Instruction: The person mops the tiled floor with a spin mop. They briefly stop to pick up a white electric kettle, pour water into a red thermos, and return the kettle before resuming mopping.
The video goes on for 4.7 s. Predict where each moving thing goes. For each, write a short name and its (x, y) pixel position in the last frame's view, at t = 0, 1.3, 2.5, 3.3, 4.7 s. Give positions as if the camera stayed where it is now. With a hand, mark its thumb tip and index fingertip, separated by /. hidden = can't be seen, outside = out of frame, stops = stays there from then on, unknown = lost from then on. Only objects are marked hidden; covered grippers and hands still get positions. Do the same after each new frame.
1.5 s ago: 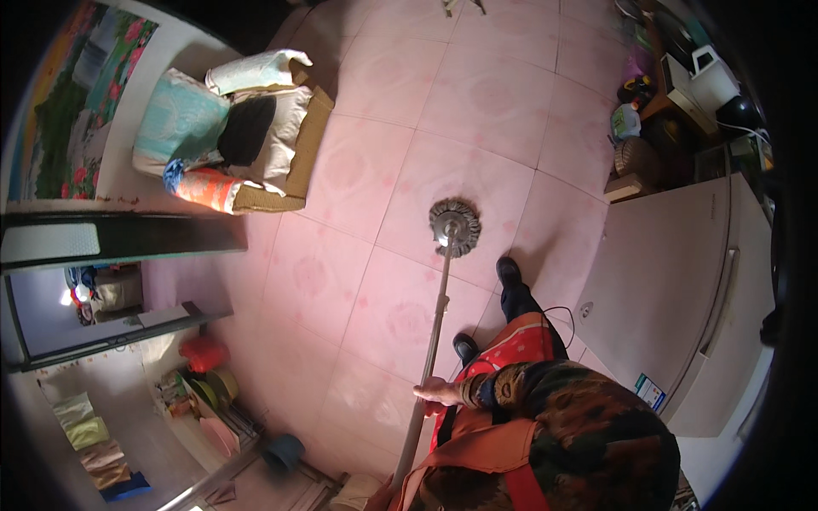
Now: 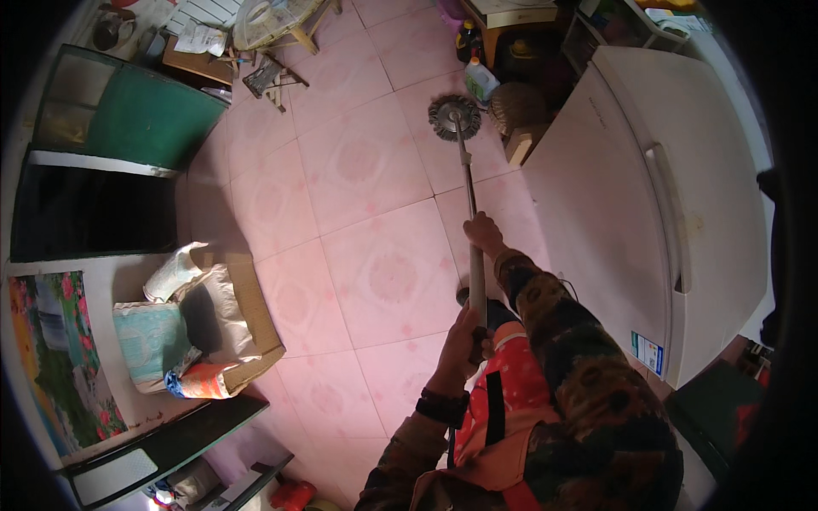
spin mop: (467, 166) (506, 298) (465, 367) (413, 403) (382, 478)
left hand: (472, 315)/(476, 305) (485, 449)/(491, 432) outside outside/(475, 509) outside
right hand: (464, 229)/(476, 229) (485, 344)/(495, 358) (464, 449)/(478, 455) (454, 429)/(469, 432) (459, 489)/(466, 485)

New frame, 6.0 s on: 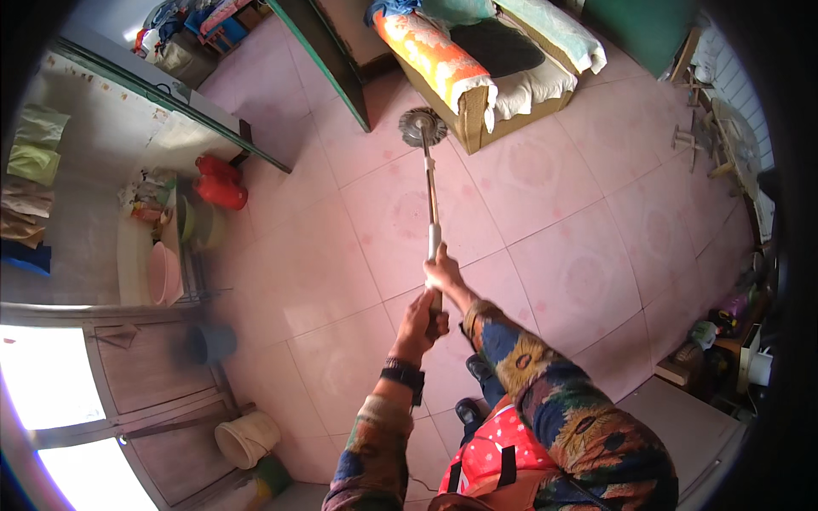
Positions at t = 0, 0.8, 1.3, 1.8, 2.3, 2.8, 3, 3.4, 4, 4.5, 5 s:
spin mop: (431, 179) (441, 190) (494, 248) (472, 300) (397, 491) (373, 439) (372, 417) (373, 488) (327, 441) (338, 491) (281, 440)
left hand: (430, 289)/(439, 297) (427, 326)/(437, 336) (491, 421)/(503, 418) (458, 442)/(467, 426) outside outside outside outside outside outside outside
right hand: (426, 258)/(440, 245) (426, 292)/(448, 270) (489, 384)/(499, 361) (477, 331)/(482, 333) outside (410, 442)/(418, 442) (403, 418)/(412, 417) outside (378, 457)/(386, 461) outside (331, 469)/(335, 469)

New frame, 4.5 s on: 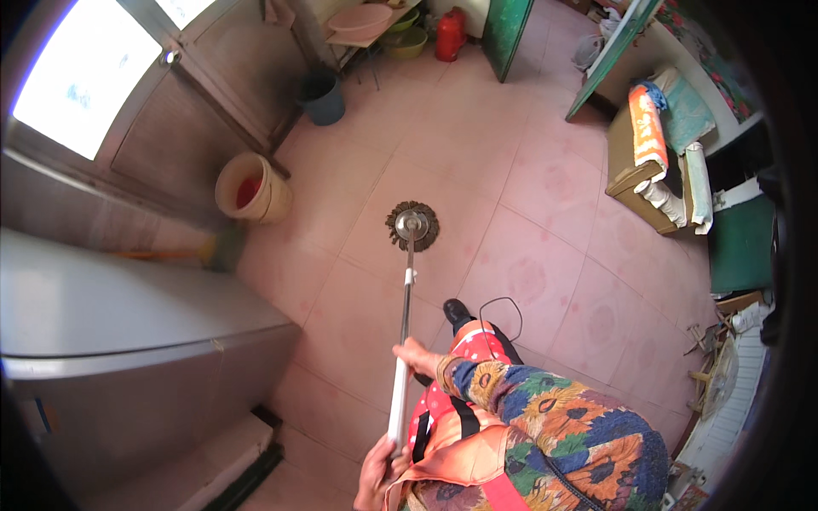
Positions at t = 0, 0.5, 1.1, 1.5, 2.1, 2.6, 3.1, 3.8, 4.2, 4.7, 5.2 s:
spin mop: (409, 277) (401, 186) (370, 211) (351, 148) (469, 125) (409, 192) (440, 84) (523, 94) (466, 67) (391, 91) (373, 73)
left hand: (390, 443)/(400, 441) (394, 323)/(400, 326) (359, 362)/(376, 367) (359, 262)/(374, 269) (444, 190)/(451, 193) (332, 317)/(336, 314) (404, 126)/(409, 134) (484, 104)/(486, 116) (412, 85)/(414, 94) (407, 133)/(419, 137) (409, 118)/(420, 121)
right hand: (394, 350)/(399, 356) (390, 260)/(395, 263) (365, 296)/(373, 298) (353, 214)/(362, 213) (464, 180)/(466, 185) (378, 266)/(389, 273) (418, 131)/(421, 141) (508, 140)/(510, 143) (445, 111)/(449, 115) (389, 142)/(404, 147) (381, 116)/(387, 121)

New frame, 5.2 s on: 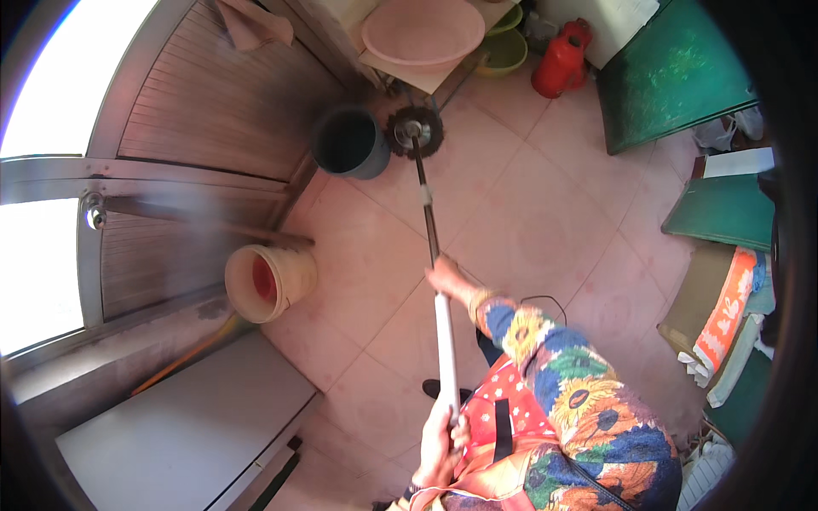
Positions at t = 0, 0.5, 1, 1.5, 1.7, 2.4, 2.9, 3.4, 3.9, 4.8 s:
spin mop: (426, 198) (455, 269) (466, 131) (416, 278) (350, 308) (411, 296) (350, 336) (362, 321) (323, 303) (375, 348)
left hand: (444, 409)/(456, 414) (402, 457)/(409, 461) (504, 302)/(509, 300) (406, 486)/(416, 475) (395, 496)/(406, 491) (426, 477)/(433, 469) (409, 495)/(413, 481) (422, 484)/(428, 471) (399, 453)/(405, 441) (414, 499)/(421, 485)
right hand: (426, 272)/(434, 277) (434, 357)/(450, 352) (479, 206)/(490, 195) (411, 377)/(427, 360) (370, 389)/(384, 378) (435, 342)/(437, 347) (379, 383)/(392, 367) (407, 387)/(417, 377) (370, 343)/(378, 341) (415, 385)/(421, 385)

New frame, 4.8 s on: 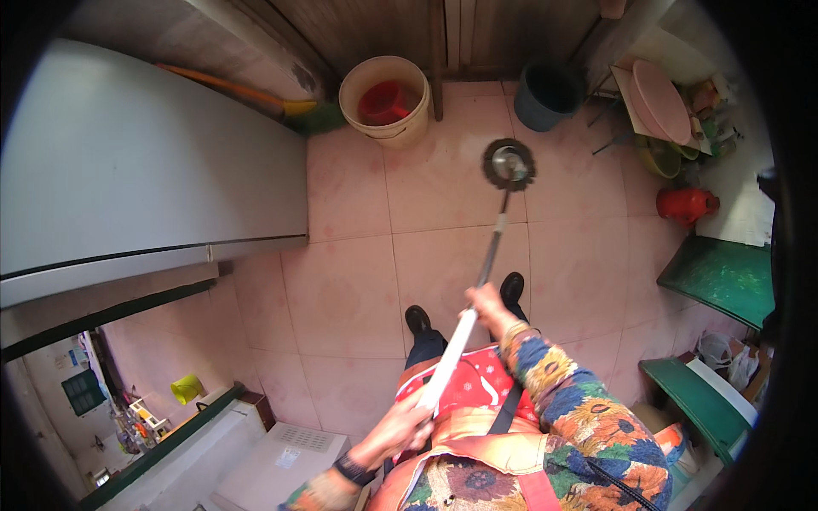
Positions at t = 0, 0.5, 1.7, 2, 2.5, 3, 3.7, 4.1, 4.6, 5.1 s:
spin mop: (500, 226) (410, 298) (362, 238) (385, 242) (298, 212) (331, 316) (511, 237) (325, 318) (405, 286) (464, 325)
left hand: (431, 407)/(440, 395) (347, 483)/(344, 465) (345, 429)/(356, 409) (347, 429)/(355, 410) (331, 363)/(343, 354) (344, 479)/(354, 471) (401, 361)/(404, 335) (212, 436)/(216, 426) (269, 394)/(279, 378) (309, 397)/(319, 382)
right hand: (466, 293)/(468, 297) (383, 364)/(397, 371) (376, 311)/(381, 316) (384, 312)/(390, 317) (336, 265)/(346, 267) (348, 397)/(363, 386) (485, 266)/(480, 275) (273, 361)/(281, 371) (351, 310)/(347, 322) (412, 316)/(397, 327)

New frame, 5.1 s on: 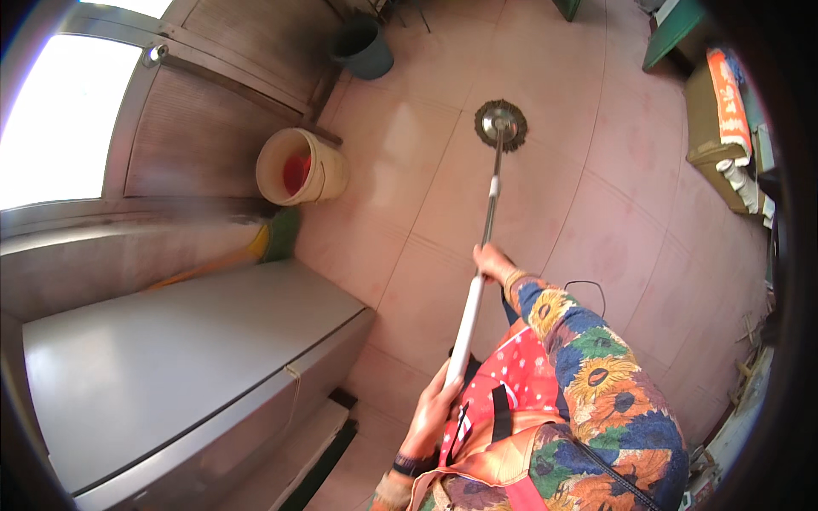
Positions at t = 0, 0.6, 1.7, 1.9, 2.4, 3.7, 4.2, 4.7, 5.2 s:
spin mop: (495, 189) (438, 294) (474, 238) (479, 196) (487, 216) (542, 251) (596, 246) (614, 247) (592, 310)
left hand: (460, 379)/(459, 362) (395, 489)/(383, 459) (429, 440)/(418, 402) (433, 412)/(425, 372) (417, 426)/(415, 383) (447, 434)/(453, 394) (494, 403)/(509, 369) (534, 392)/(528, 370) (514, 422)/(504, 403)
right hand: (473, 245)/(478, 267) (407, 370)/(413, 377) (441, 321)/(454, 314) (445, 285)/(450, 288) (441, 303)/(447, 309) (481, 320)/(484, 327) (526, 303)/(531, 307) (548, 297)/(546, 304) (510, 354)/(515, 360)

